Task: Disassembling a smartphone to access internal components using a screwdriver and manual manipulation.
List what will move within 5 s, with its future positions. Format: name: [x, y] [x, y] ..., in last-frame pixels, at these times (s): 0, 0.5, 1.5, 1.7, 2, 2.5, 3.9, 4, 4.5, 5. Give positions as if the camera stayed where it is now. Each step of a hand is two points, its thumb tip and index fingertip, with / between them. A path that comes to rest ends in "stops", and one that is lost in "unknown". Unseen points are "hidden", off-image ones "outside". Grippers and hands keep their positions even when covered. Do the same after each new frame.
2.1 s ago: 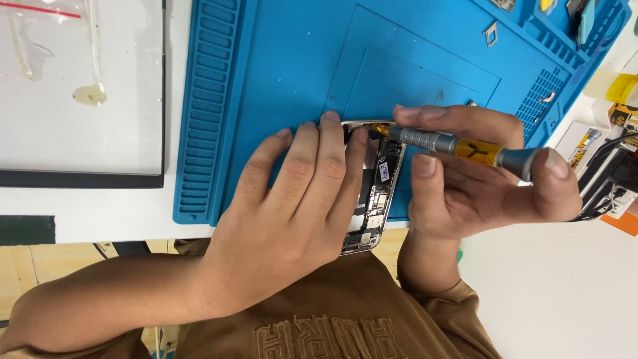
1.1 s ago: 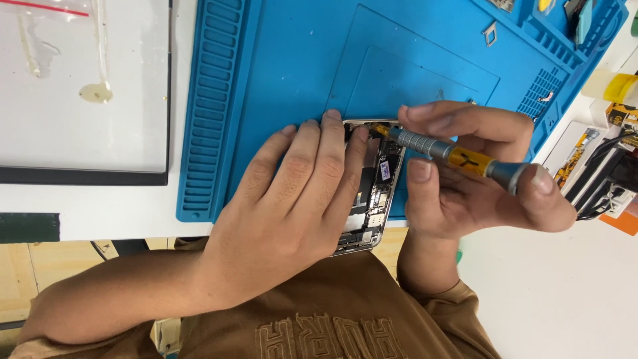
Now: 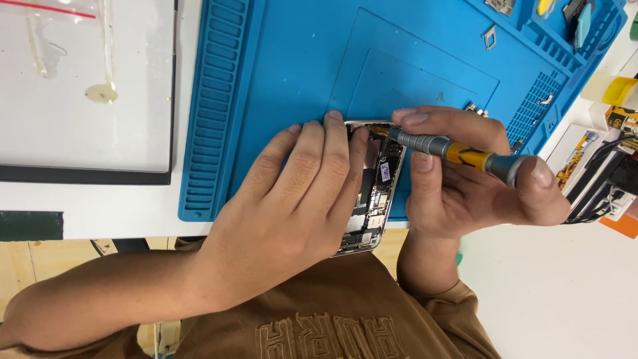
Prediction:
opened white smartphone chassis: [363, 186] [365, 188] [357, 188] [354, 189] [353, 188] [354, 186] [423, 227] [436, 241] [501, 298] [437, 257]
gray and yellow Y-tip screwdriver: [451, 152] [450, 153] [447, 159] [447, 159] [447, 161] [448, 158] [496, 159] [530, 169] [596, 216] [583, 212]
left hand: [350, 167]/[356, 126] [355, 173]/[359, 129] [349, 171]/[353, 128] [346, 170]/[352, 126] [347, 169]/[351, 127] [346, 177]/[353, 129] [409, 207]/[424, 163] [418, 212]/[445, 178] [480, 309]/[529, 282] [402, 282]/[470, 265]
right hand: [431, 149]/[528, 172] [430, 152]/[523, 175] [413, 150]/[505, 178] [410, 147]/[502, 179] [404, 148]/[500, 180] [407, 143]/[511, 175] [544, 187]/outside [636, 253]/outside [627, 253]/outside [542, 192]/[584, 157]

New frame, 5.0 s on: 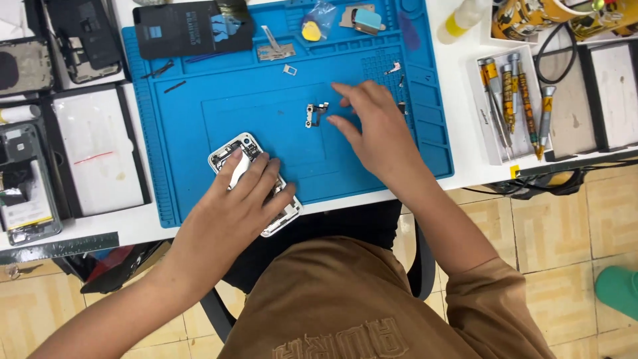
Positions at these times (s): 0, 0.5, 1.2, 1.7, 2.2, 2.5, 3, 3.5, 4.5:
opened white smartphone chassis: [255, 184] [263, 161] [225, 165] [220, 161] [221, 161] [220, 162] [220, 162] [219, 162] [232, 162]
small front camera module with flex cables: [314, 115] [309, 114] [238, 174] [234, 177] [233, 177] [234, 177] [233, 176] [235, 177] [239, 178]
left hand: [255, 213]/[290, 184] [259, 187]/[273, 132] [218, 196]/[169, 169] [210, 184]/[164, 162] [206, 183]/[165, 159] [206, 187]/[168, 158] [200, 182]/[172, 157] [198, 179]/[172, 159] [209, 183]/[177, 156]
right hand: [333, 120]/[333, 85] [309, 105]/[312, 104] [209, 164]/[206, 164] [203, 162]/[201, 160] [203, 159]/[200, 159] [203, 161]/[200, 161] [205, 159]/[201, 159] [205, 161]/[200, 160] [228, 178]/[204, 169]

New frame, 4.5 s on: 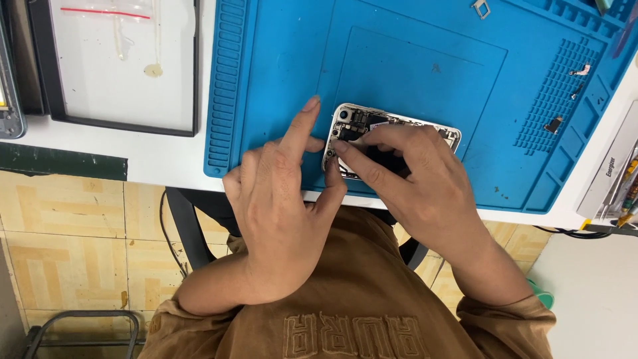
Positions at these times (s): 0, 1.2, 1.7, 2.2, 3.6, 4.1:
opened white smartphone chassis: [391, 150] [422, 199] [424, 281] [426, 287] [396, 289] [396, 290]
small front camera module with flex cables: [335, 144] [367, 176] [404, 246] [410, 268] hidden hidden
left hand: [325, 157]/[310, 107] [387, 243]/[302, 149] [414, 275]/[412, 234] [423, 289]/[430, 253] [409, 275]/[405, 264] [409, 275]/[411, 267]
right hand: [359, 161]/[343, 143] [395, 227]/[475, 174] [459, 269]/[456, 232] [442, 271]/[448, 244] [416, 267]/[425, 257] [413, 264]/[426, 260]

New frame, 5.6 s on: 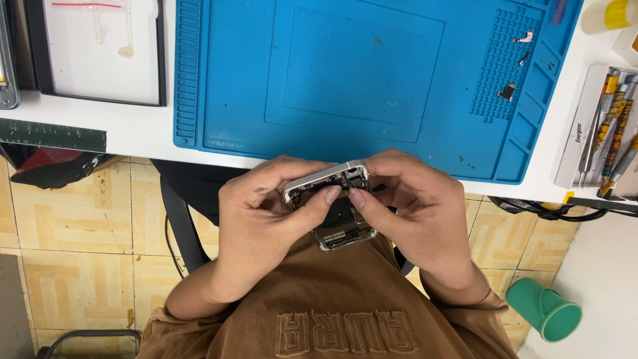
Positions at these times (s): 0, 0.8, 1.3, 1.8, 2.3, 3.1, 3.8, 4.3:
opened white smartphone chassis: [333, 206] [337, 204] [338, 204] [341, 201] [338, 192] [345, 136] [339, 139] [321, 172]
small front camera module with flex cables: [319, 188] [323, 184] [324, 185] [325, 179] [324, 150] [331, 85] [324, 86] [304, 112]
left hand: [338, 190]/[334, 171] [336, 197]/[332, 166] [337, 196]/[335, 168] [338, 191]/[337, 161] [334, 171]/[335, 136] [341, 111]/[338, 66] [336, 113]/[329, 71] [300, 164]/[304, 108]
right hand: [353, 194]/[355, 174] [361, 188]/[362, 167] [358, 193]/[364, 169] [358, 194]/[403, 153] [362, 168]/[371, 152] [369, 103]/[370, 89] [360, 105]/[359, 93] [336, 119]/[335, 102]

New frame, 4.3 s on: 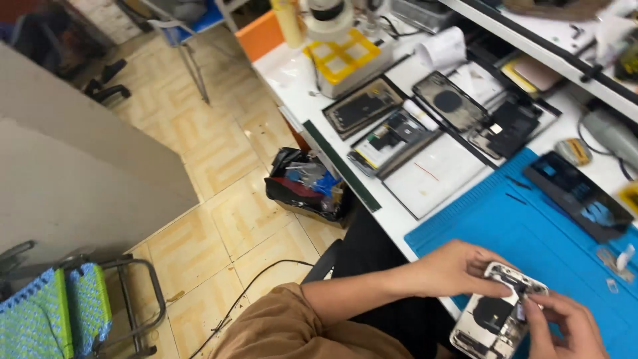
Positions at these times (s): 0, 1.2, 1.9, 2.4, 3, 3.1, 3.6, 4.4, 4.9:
opened white smartphone chassis: [497, 314] [509, 304] [508, 305] [509, 306] [511, 301] [515, 298] [528, 298] [530, 301] [531, 318]
small front camera module with flex cables: [514, 278] [521, 277] [519, 278] [520, 282] [514, 283] [516, 284] hidden hidden [530, 289]
left hand: [506, 293]/[521, 276] [512, 287]/[525, 274] [519, 294]/[531, 274] [520, 294]/[531, 277] [519, 295]/[529, 276] [523, 295]/[532, 275] [534, 296]/[544, 279] [538, 296]/[552, 281] [538, 304]/[540, 286]
right hand: [525, 298]/[529, 291] [541, 294]/[537, 291] [539, 296]/[538, 293] [555, 310]/[557, 308] [539, 299]/[542, 298] [541, 298]/[544, 298] [557, 304]/[559, 302] [559, 308]/[557, 308] [554, 323]/[584, 309]

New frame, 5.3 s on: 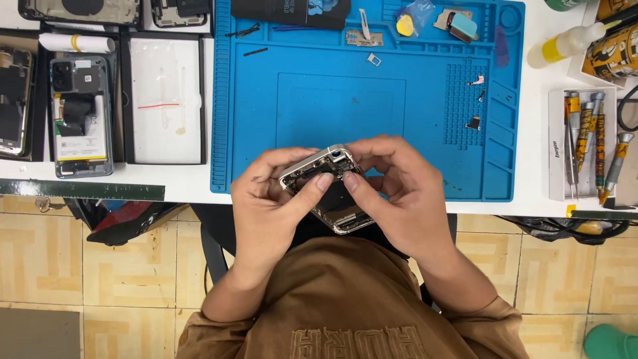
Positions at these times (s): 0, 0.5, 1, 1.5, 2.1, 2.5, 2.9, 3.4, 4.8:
opened white smartphone chassis: [332, 190] [326, 186] [373, 110] [367, 113] [361, 109] [361, 111] stops
small front camera module with flex cables: [312, 169] [311, 174] [361, 63] hidden hidden hidden hidden hidden [343, 83]
left hand: [327, 177]/[312, 155] [327, 177]/[313, 157] [380, 82]/[373, 32] [370, 110]/[367, 76] [367, 107]/[361, 77] [368, 105]/[356, 75] [369, 107]/[357, 77] [369, 109]/[358, 79] [360, 95]/[354, 59]
right hand: [347, 177]/[349, 149] [347, 177]/[351, 154] [399, 83]/[409, 55] [392, 107]/[404, 81] [387, 107]/[400, 83] [382, 104]/[396, 83] [380, 107]/[398, 87] [385, 105]/[400, 91] [380, 103]/[387, 78]

